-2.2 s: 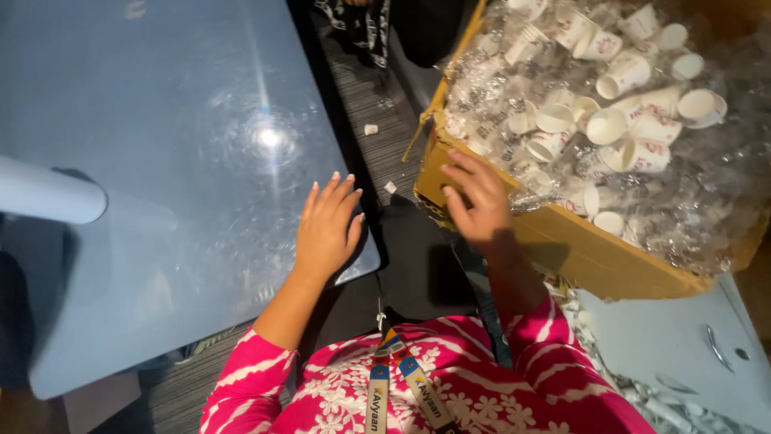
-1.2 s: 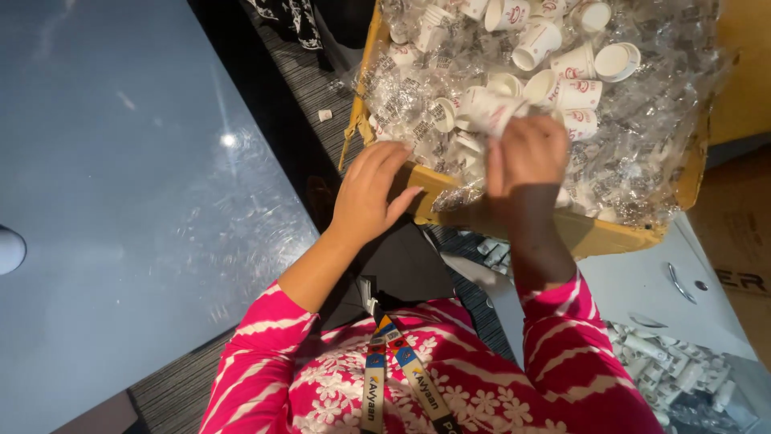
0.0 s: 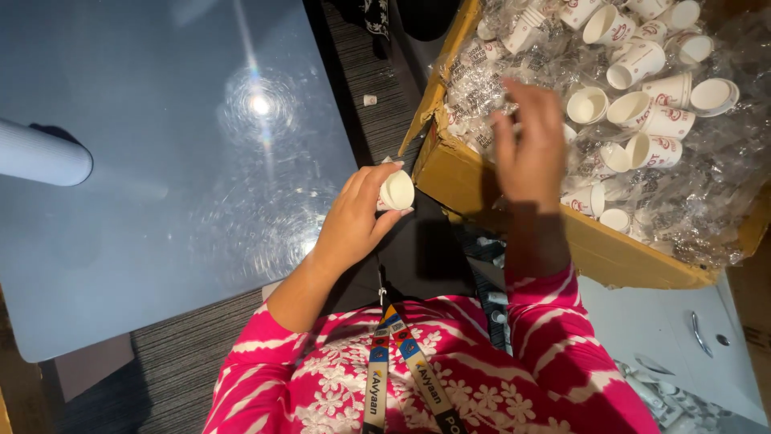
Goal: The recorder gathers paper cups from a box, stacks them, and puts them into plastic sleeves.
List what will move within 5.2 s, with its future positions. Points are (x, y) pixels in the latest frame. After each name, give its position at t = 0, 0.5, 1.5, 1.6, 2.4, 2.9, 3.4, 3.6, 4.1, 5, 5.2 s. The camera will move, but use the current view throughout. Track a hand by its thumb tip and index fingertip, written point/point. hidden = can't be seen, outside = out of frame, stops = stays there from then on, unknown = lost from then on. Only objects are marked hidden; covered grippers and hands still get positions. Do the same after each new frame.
growing stack of white paper cups: (394, 190) (388, 184) (370, 203) (371, 207) (373, 211) (372, 213) (355, 199) (353, 201) (338, 201) (343, 221) (343, 214)
white paper cup with red print: (587, 106) (544, 116) hidden hidden hidden hidden hidden hidden hidden hidden hidden
white paper cup with red print: hidden hidden (548, 146) (548, 139) (597, 129) (608, 133) (389, 194) hidden hidden hidden hidden
white paper cup with red print: hidden hidden hidden hidden hidden (528, 163) (528, 163) (528, 163) (566, 137) hidden hidden
white paper cup with red print: (636, 65) (636, 65) (636, 65) (636, 65) (636, 65) (636, 65) (636, 65) (636, 65) (636, 65) (636, 65) (644, 83)
left hand: (409, 214)/(398, 165) (403, 207)/(388, 157) (388, 225)/(380, 185) (387, 225)/(376, 185) (389, 229)/(379, 186) (389, 230)/(377, 185) (382, 217)/(343, 183) (379, 219)/(341, 180) (360, 217)/(326, 173) (379, 248)/(355, 206) (370, 230)/(332, 196)
right hand: (495, 114)/(501, 84) (568, 121)/(570, 88) (534, 148)/(547, 135) (540, 161)/(557, 142) (626, 132)/(635, 124) (631, 137)/(640, 129) (406, 174)/(405, 165) (368, 186)/(362, 176) (584, 129)/(589, 119) (434, 165)/(426, 140) (648, 78)/(658, 55)

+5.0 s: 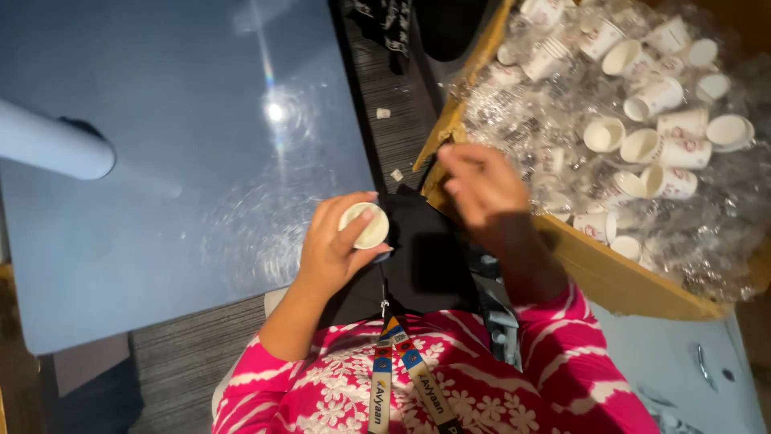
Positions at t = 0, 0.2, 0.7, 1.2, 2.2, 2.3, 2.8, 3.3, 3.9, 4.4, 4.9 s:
growing stack of white paper cups: (364, 225) (364, 219) (375, 211) (414, 222) (481, 198) (500, 199) (531, 150) (548, 158) (551, 158) (548, 162) (532, 148)
white paper cup with red print: hidden hidden hidden (629, 188) (533, 185) hidden hidden hidden hidden hidden hidden
white paper cup with red print: (641, 146) (641, 146) (641, 146) (641, 146) (641, 146) (641, 146) (607, 132) hidden hidden hidden hidden
white paper cup with red print: (683, 123) (683, 123) (683, 123) (683, 123) (683, 123) (683, 123) (683, 123) (683, 123) (684, 134) (717, 152) hidden
left hand: (395, 254)/(378, 211) (386, 237)/(357, 201) (393, 230)/(358, 181) (424, 244)/(424, 200) (488, 225)/(485, 173) (507, 230)/(506, 172) (532, 176)/(526, 128) (548, 181)/(554, 124) (546, 182)/(564, 142) (545, 190)/(554, 126) (531, 175)/(545, 135)
right hand: (453, 177)/(447, 153) (660, 105)/(670, 84) (668, 107)/(686, 78) (425, 254)/(413, 237) (547, 170)/(545, 159) (519, 183)/(512, 167) (608, 125)/(616, 118) (567, 141)/(561, 128) (633, 157)/(645, 133) (731, 157)/(739, 144) (569, 143)/(577, 130)

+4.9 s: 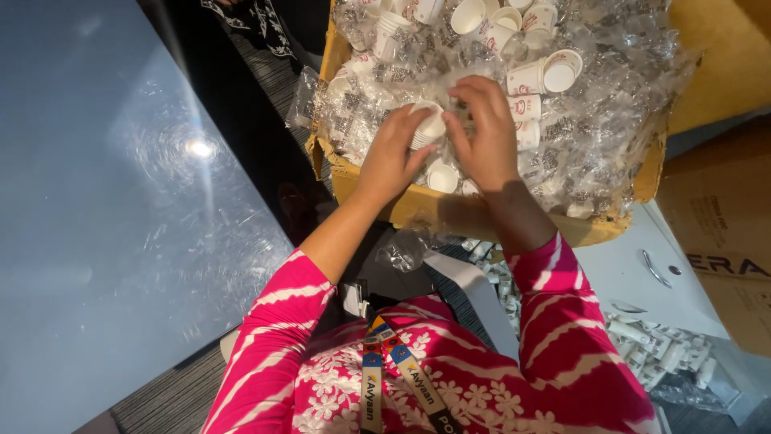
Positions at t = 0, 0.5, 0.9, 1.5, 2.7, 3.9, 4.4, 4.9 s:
growing stack of white paper cups: (425, 125) (422, 117) (422, 125) (431, 130) (417, 169) (432, 188) (433, 190) (425, 194)
white paper cup with red print: (525, 134) (525, 134) (525, 134) (525, 134) (514, 145) hidden hidden hidden
white paper cup with red print: (524, 107) (524, 107) (524, 107) (524, 107) (524, 107) (524, 107) (492, 146) (427, 197)
clear plastic sleeve: (404, 250) (408, 247) (726, 103) hidden hidden hidden hidden hidden
left hand: (435, 151)/(432, 110) (432, 141)/(418, 98) (433, 147)/(411, 98) (438, 154)/(422, 106) (425, 196)/(410, 147) (437, 217)/(437, 172) (438, 216)/(438, 161) (438, 223)/(425, 157)
right hand: (452, 113)/(454, 99) (403, 276)/(400, 253) (691, 132)/(745, 112) (602, 51)/(617, 33) (506, 158)/(518, 120) (535, 111)/(545, 95) (514, 153)/(520, 111) (464, 189)/(461, 149)

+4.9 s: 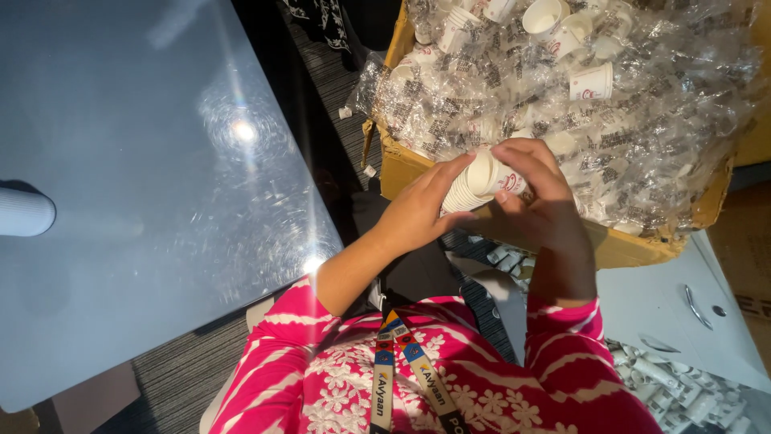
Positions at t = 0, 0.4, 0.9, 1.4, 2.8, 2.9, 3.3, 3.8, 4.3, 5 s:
growing stack of white paper cups: (464, 189) (469, 179) (467, 182) (457, 180) (401, 184) stops
white paper cup with red print: (496, 176) (480, 168) hidden hidden hidden hidden hidden hidden hidden hidden
white paper cup with red print: (529, 149) (526, 148) (523, 147) (484, 151) hidden hidden hidden hidden hidden hidden
left hand: (473, 220)/(469, 153) (478, 219)/(459, 147) (473, 211)/(467, 152) (464, 207)/(450, 147) (395, 220)/(389, 154) (396, 215)/(389, 157) (392, 210)/(388, 160) (393, 205)/(386, 158) stops
right hand: (506, 188)/(509, 147) (479, 192)/(484, 169) (518, 138)/(528, 107) (506, 160)/(505, 153) (429, 205)/(437, 163) (425, 207)/(433, 164) (420, 212)/(428, 170) (414, 212)/(422, 173) (412, 213)/(419, 177) (411, 214)/(417, 181)

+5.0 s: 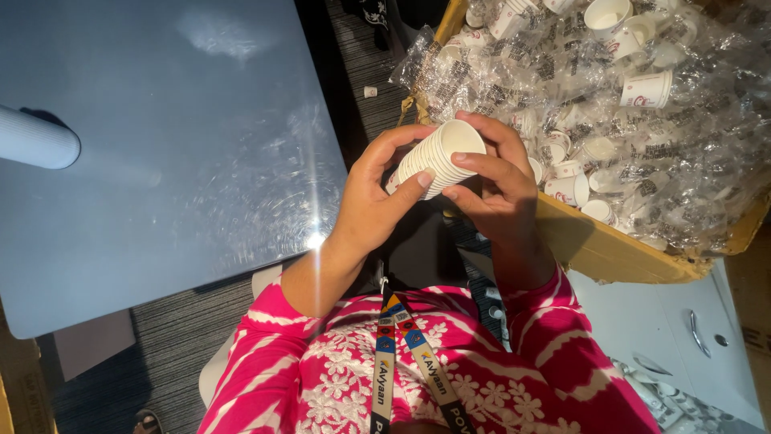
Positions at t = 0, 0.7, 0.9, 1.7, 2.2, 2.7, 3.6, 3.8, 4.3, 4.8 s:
growing stack of white paper cups: (435, 160) (434, 160) (433, 161) (443, 168) (459, 175) (472, 185) (464, 181) (460, 175) (462, 172) (459, 168)
white paper cup with red print: (567, 190) (567, 190) (567, 190) (529, 166) (581, 149) (532, 187) hidden hidden hidden hidden
left hand: (430, 176)/(430, 133) (432, 177)/(430, 135) (433, 177)/(429, 135) (436, 177)/(440, 143) (464, 191)/(464, 153) (482, 202)/(477, 163) (475, 204)/(472, 160) (467, 200)/(463, 152) (470, 197)/(467, 149) (464, 195)/(457, 146)
right hand: (442, 191)/(456, 157) (435, 192)/(450, 162) (434, 191)/(449, 161) (530, 170)/(533, 154) (582, 149)/(586, 132) (560, 174)/(558, 164) (514, 196)/(514, 186) (545, 176)/(534, 158) (642, 107)/(673, 82) (513, 179)/(511, 165)

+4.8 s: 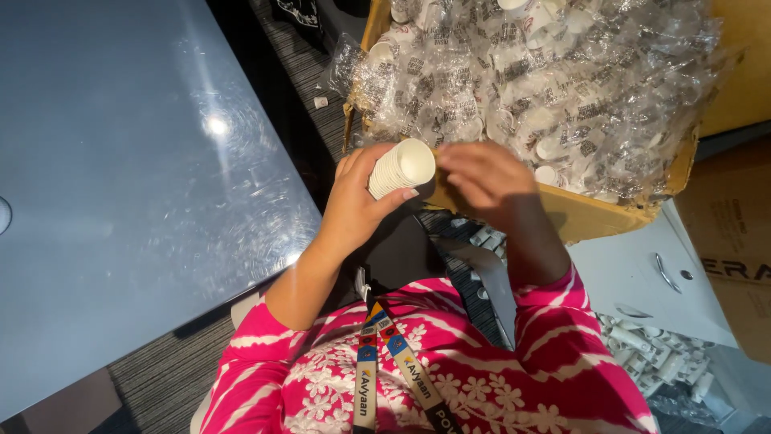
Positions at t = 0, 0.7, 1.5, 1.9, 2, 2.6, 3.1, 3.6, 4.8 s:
growing stack of white paper cups: (401, 169) (399, 154) (418, 141) (426, 107) (428, 100) (446, 124) (453, 161) (400, 180) (463, 136)
short stack of white paper cups: hidden hidden hidden (572, 90) (575, 87) (546, 120) hidden hidden hidden
left hand: (412, 195)/(395, 148) (395, 169)/(398, 137) (417, 146)/(417, 121) (416, 91)/(434, 92) (412, 84)/(434, 84) (449, 150)/(436, 84) (460, 193)/(436, 111) (405, 213)/(387, 154) (356, 112)/(312, 75)
right hand: (454, 172)/(447, 159) (464, 148)/(461, 111) (472, 155)/(473, 127) (551, 101)/(588, 71) (553, 101)/(590, 79) (526, 140)/(579, 103) (459, 200)/(496, 129) outside (429, 176)/(511, 102)

